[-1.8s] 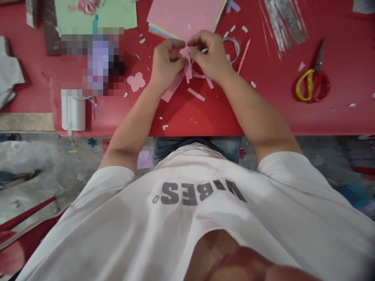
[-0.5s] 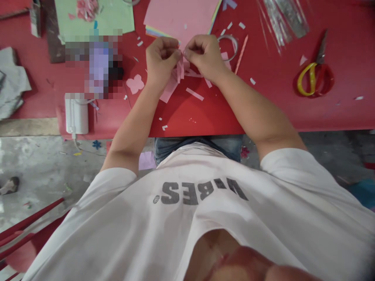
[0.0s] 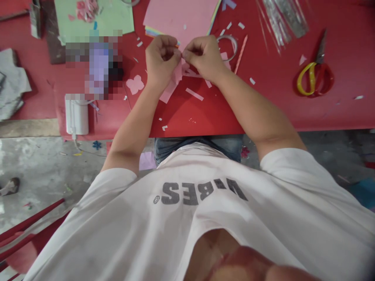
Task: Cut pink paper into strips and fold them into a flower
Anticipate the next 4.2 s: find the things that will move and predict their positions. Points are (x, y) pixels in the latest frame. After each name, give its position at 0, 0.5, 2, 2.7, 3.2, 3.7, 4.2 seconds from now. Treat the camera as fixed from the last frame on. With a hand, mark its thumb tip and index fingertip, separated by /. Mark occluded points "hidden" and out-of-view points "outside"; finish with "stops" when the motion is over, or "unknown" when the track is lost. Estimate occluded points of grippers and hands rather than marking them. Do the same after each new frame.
folded pink paper strips: (179, 67) (179, 66) (173, 59) (184, 65) stops
thin white tape roll: (226, 48) (226, 48) (226, 48) (223, 49) (220, 45) (206, 23) (203, 31)
left hand: (182, 55)/(177, 43) (177, 55)/(175, 40) (163, 35)/(169, 28) (185, 61)/(176, 49) (178, 54)/(175, 49) (190, 60)/(194, 38) (191, 68)/(189, 36)
right hand: (186, 54)/(183, 60) (180, 51)/(186, 53) (187, 37)/(193, 47) (222, 42)/(219, 35) (227, 61)/(225, 59) (193, 50)/(194, 47) (193, 52)/(192, 54)

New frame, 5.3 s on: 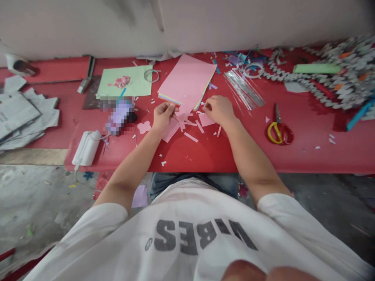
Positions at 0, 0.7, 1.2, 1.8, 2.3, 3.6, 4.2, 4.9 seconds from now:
left hand: (175, 102)/(174, 107) (186, 124)/(192, 109) (187, 124)/(193, 106) (188, 126)/(193, 105) (183, 121)/(188, 113) (181, 123)/(191, 114) (178, 117)/(191, 113) (185, 124)/(193, 108)
right hand: (205, 107)/(207, 109) (192, 111)/(195, 107) (192, 108)/(194, 104) (194, 108)/(197, 108) (187, 110)/(185, 112) (190, 114)/(189, 115) (191, 114)/(191, 115) (190, 108)/(190, 109)

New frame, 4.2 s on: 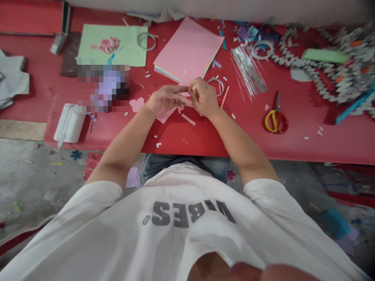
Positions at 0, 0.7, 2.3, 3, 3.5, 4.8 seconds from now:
left hand: (176, 94)/(190, 92) (184, 103)/(193, 87) (113, 103)/(102, 62) (119, 98)/(96, 67) (113, 120)/(104, 101) (151, 116)/(127, 82)
right hand: (190, 92)/(190, 95) (190, 85)/(189, 88) (186, 92)/(189, 95) (189, 90)/(188, 84) (188, 91)/(188, 83) (175, 105)/(169, 98)

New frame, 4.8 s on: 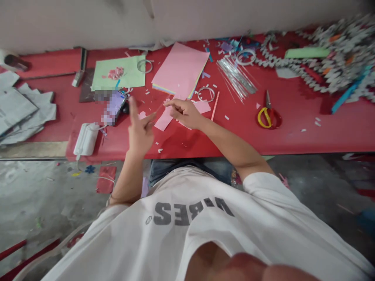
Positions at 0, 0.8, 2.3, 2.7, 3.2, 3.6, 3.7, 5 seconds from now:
left hand: (151, 126)/(129, 101) (177, 91)/(175, 96) (184, 107)/(191, 97) (182, 108)/(190, 94) (183, 107)/(191, 94) (181, 105)/(191, 91) (185, 109)/(192, 92) (188, 112)/(193, 92)
right hand: (168, 113)/(164, 109) (250, 62)/(244, 66) (187, 99)/(189, 98) (188, 98)/(188, 94) (191, 96)/(189, 95) (190, 96)/(189, 94) (190, 95)/(188, 93) (190, 86)/(190, 94)

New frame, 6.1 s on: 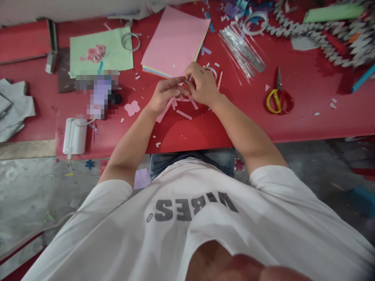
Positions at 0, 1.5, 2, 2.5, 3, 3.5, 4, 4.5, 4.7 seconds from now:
left hand: (178, 90)/(187, 81) (184, 96)/(189, 76) (183, 97)/(190, 77) (182, 95)/(188, 74) (182, 96)/(189, 76) (189, 102)/(193, 70) (190, 98)/(192, 68) (187, 96)/(190, 74) (186, 96)/(189, 75)
right hand: (181, 81)/(184, 80) (187, 75)/(192, 73) (185, 75)/(190, 71) (186, 74)/(192, 74) (190, 75)/(192, 75) (192, 71)/(194, 74) (191, 66)/(190, 73) (190, 64)/(189, 71) (187, 63)/(189, 71)

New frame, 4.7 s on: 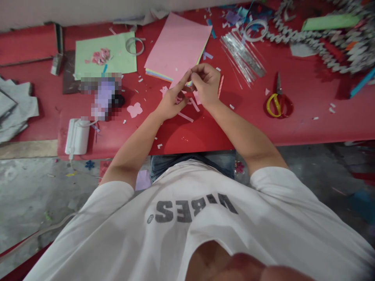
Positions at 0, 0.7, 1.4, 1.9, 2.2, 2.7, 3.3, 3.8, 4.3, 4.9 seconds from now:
left hand: (188, 98)/(192, 78) (189, 100)/(193, 76) (190, 99)/(193, 76) (188, 94)/(192, 76) (179, 84)/(186, 73) (181, 80)/(188, 81) (181, 90)/(189, 84) (186, 93)/(189, 76) (184, 92)/(179, 63) (173, 76)/(185, 73)
right hand: (191, 67)/(192, 75) (188, 69)/(193, 76) (189, 72)/(193, 79) (189, 69)/(193, 81) (209, 52)/(206, 66) (219, 58)/(213, 56) (185, 85)/(191, 84) (187, 76)/(190, 79) (191, 72)/(181, 69) (190, 72)/(182, 71)

